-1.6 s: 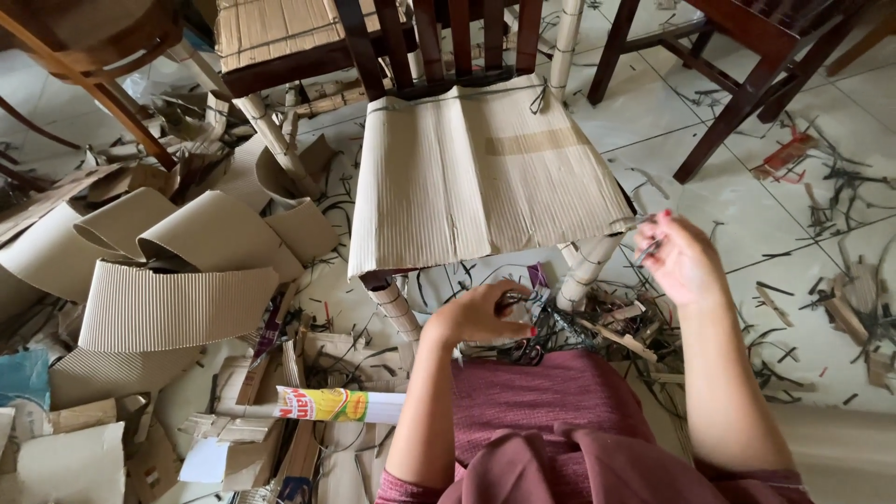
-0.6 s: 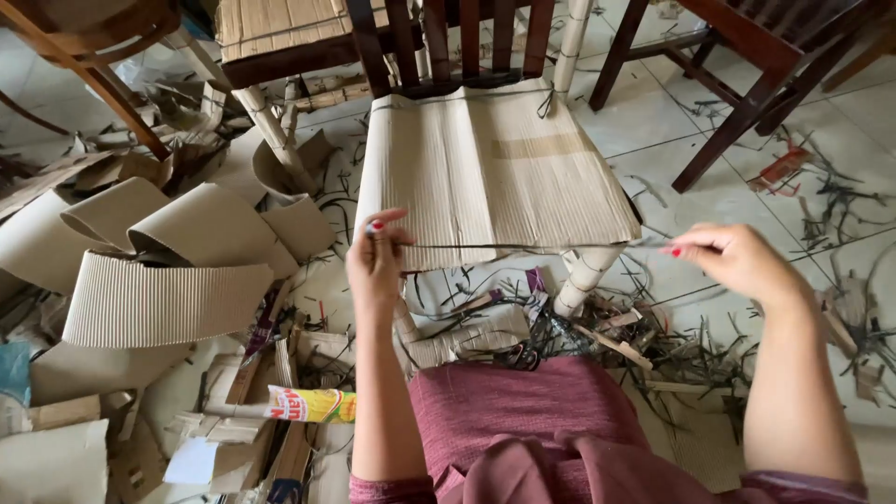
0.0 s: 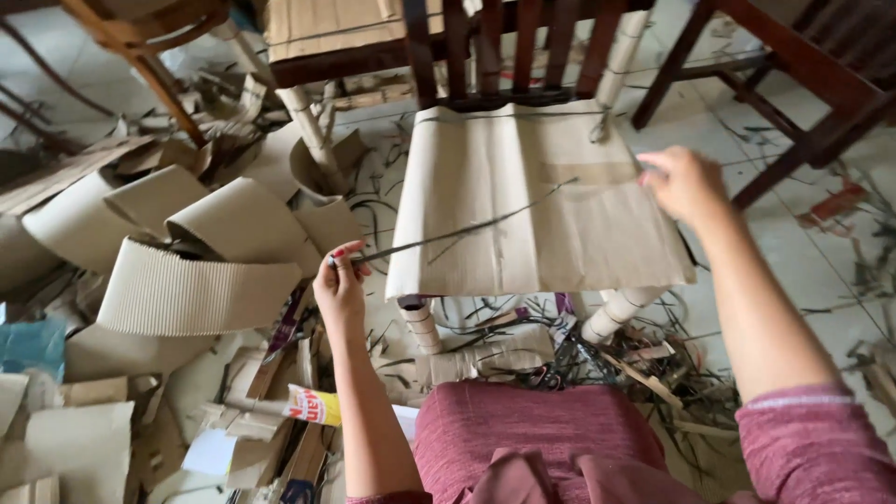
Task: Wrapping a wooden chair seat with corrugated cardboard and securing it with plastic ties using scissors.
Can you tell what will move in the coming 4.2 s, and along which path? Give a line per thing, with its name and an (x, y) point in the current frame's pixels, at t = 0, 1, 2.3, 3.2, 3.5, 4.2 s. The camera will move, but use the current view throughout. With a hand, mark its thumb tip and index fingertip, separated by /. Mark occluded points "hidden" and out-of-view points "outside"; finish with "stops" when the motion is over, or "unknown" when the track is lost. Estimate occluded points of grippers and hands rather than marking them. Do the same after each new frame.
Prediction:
long black plastic tie: (483, 224) (443, 276) (479, 201) (460, 198) (430, 218) (435, 233)
left hand: (338, 249)/(362, 246) (344, 257)/(363, 245) (299, 261)/(292, 250) (329, 289)/(333, 287) (336, 325)/(318, 322) (348, 292)/(333, 301)
right hand: (645, 176)/(639, 155) (599, 337)/(598, 354) (545, 167)/(546, 168) (519, 208)/(516, 176) (506, 352)/(498, 325) (497, 460)/(483, 440)

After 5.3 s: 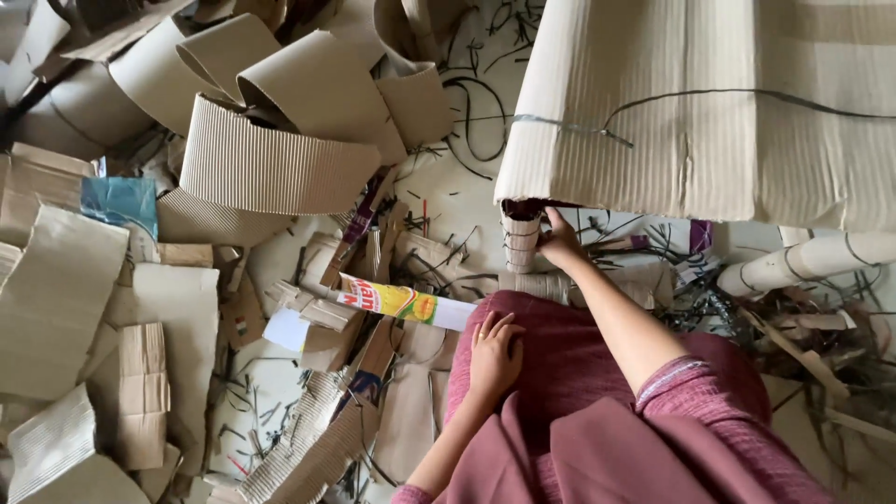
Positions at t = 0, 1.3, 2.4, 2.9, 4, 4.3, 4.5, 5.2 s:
long black plastic tie: (574, 127) (672, 99) (638, 104) (633, 91) (642, 94) (628, 94) (603, 95) (635, 71)
left hand: (521, 343)/(523, 332) (690, 235)/(671, 218) (700, 230)/(700, 235) (712, 235)/(710, 237) (732, 239)/(730, 243) (722, 280)/(710, 275) (755, 317)/(764, 294) (744, 113)/(744, 102)
right hand: (529, 235)/(540, 200) (716, 235)/(736, 219) (836, 322)/(835, 307) (811, 329)/(808, 315) (816, 329)/(788, 334) (844, 258)/(876, 214) (813, 258)/(801, 258) outside

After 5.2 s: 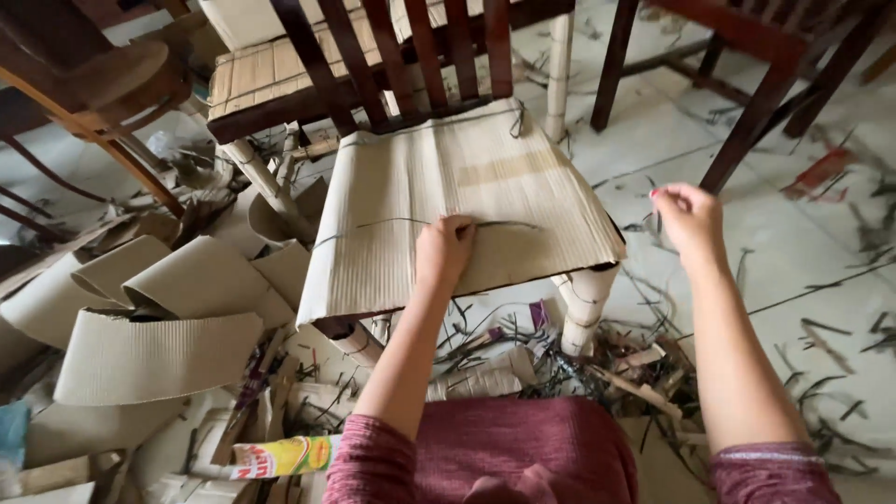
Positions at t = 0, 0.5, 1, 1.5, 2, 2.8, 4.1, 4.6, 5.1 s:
long black plastic tie: (406, 220) (421, 161) (476, 210) (472, 204) (482, 210) (484, 213) (464, 218) (452, 220) (440, 222)
left hand: (471, 230)/(471, 223) (397, 201)/(395, 195) (317, 232)/(322, 230) (330, 241)/(331, 229) (316, 240)/(308, 230) (310, 259)/(313, 264) (304, 242)/(308, 248) (319, 248)/(320, 248) (319, 254)/(322, 251)
right hand: (653, 200)/(652, 195) (485, 202)/(486, 208) (329, 252)/(313, 249) (321, 226)/(319, 231) (339, 237)/(350, 245) (326, 232)/(334, 234) (343, 236)/(337, 233) (329, 230)/(325, 231) (309, 234)/(308, 218)

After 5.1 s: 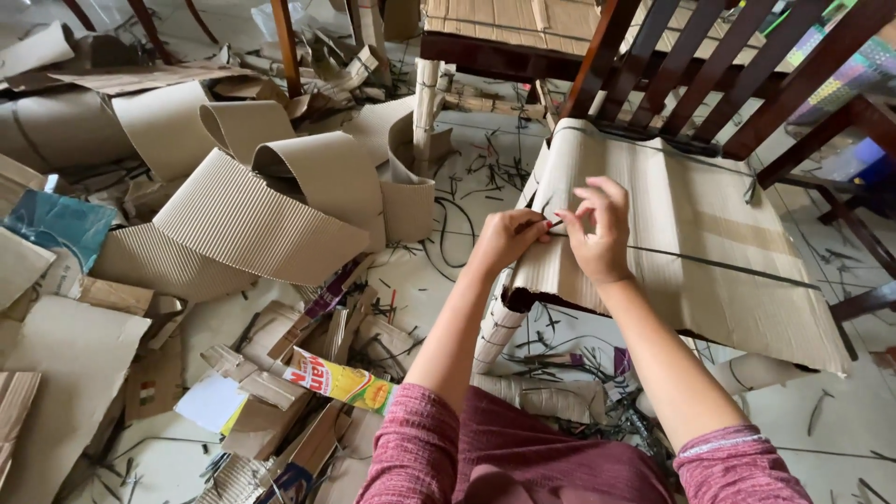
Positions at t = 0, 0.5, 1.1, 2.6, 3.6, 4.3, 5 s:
long black plastic tie: (672, 253) (671, 252) (672, 252) (677, 257) (670, 255) (669, 255) (640, 245)
left hand: (552, 228)/(550, 225) (545, 229)/(533, 207) (544, 236)/(521, 194) (541, 239)/(543, 226) (522, 242)/(514, 239) (514, 244)/(512, 240) (490, 390)/(481, 366)
right hand: (563, 206)/(578, 193) (547, 223)/(549, 225) (547, 220)/(546, 223) (546, 223)/(543, 228) (546, 227)/(541, 215) (554, 219)/(560, 222) (614, 397)/(615, 393)

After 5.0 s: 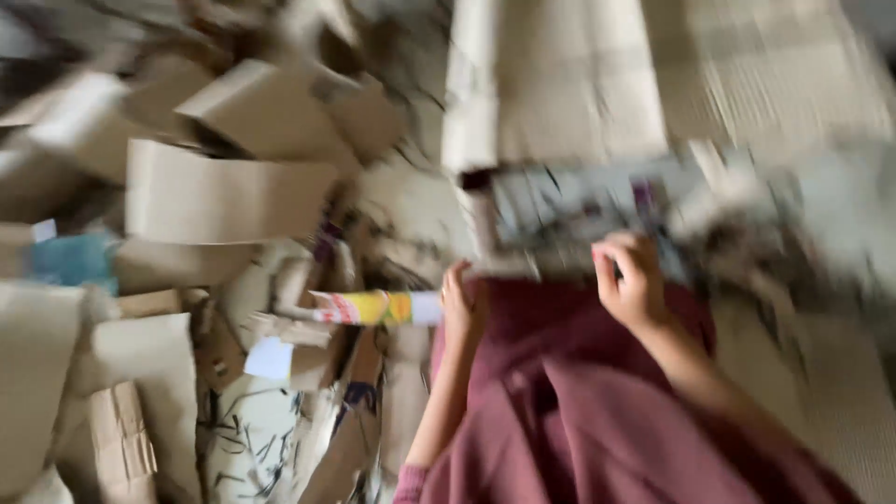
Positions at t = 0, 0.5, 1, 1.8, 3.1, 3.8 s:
long black plastic tie: (634, 65) (652, 60) stops
black-handled scissors: hidden hidden hidden (594, 275) (640, 305) (627, 321)
short thin plastic strip: hidden hidden hidden hidden (552, 289) (581, 314)
left hand: (483, 283)/(468, 263) (519, 306)/(515, 295) (520, 302)/(522, 296) (528, 297)/(530, 292) (599, 329)/(599, 323) (556, 302)/(563, 313)
right hand: (597, 253)/(595, 250) (611, 294)/(615, 289) (653, 273)/(647, 270) (597, 265)/(619, 273) (634, 329)/(647, 322) (637, 349)/(650, 338)

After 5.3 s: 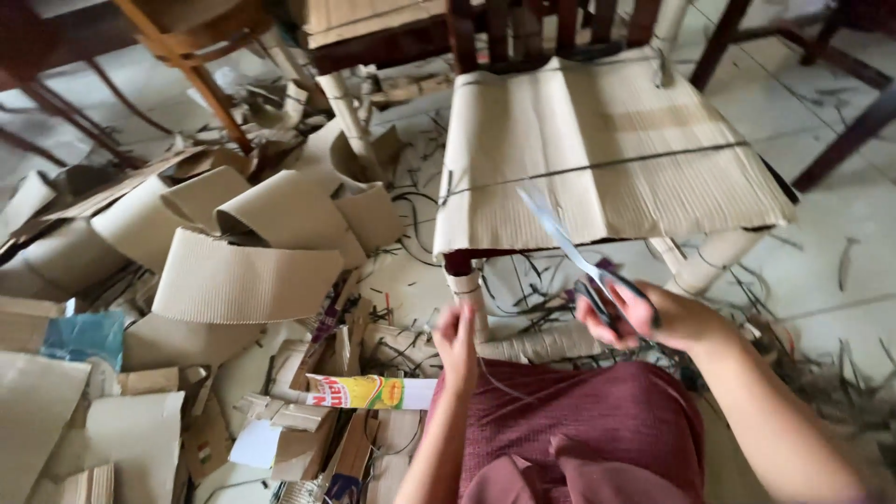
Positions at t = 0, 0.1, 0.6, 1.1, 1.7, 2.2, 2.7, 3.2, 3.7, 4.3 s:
black-handled scissors: (588, 269) (556, 256) (529, 246) (503, 209) (484, 210) (486, 209) (491, 224) (591, 367) (608, 407) (624, 382)
small black tie offcut: hidden hidden hidden hidden hidden hidden (440, 157) (510, 334) (573, 373) (612, 401)
left hand: (469, 300)/(475, 308) (447, 253)/(447, 258) (448, 185)/(441, 201) (442, 182)/(434, 183) (447, 184)/(439, 181) (445, 181)/(441, 179) (434, 166)/(430, 159) (495, 334)/(508, 334) (562, 373)/(566, 375) (610, 382)/(610, 385)
right hand: (611, 280)/(588, 314) (598, 271)/(558, 301) (545, 254)/(548, 283) (529, 265)/(565, 231) (509, 227)/(535, 217) (504, 236)/(530, 221) (513, 241)/(539, 239) (592, 380)/(582, 382) (610, 419)/(632, 444) (618, 390)/(593, 354)

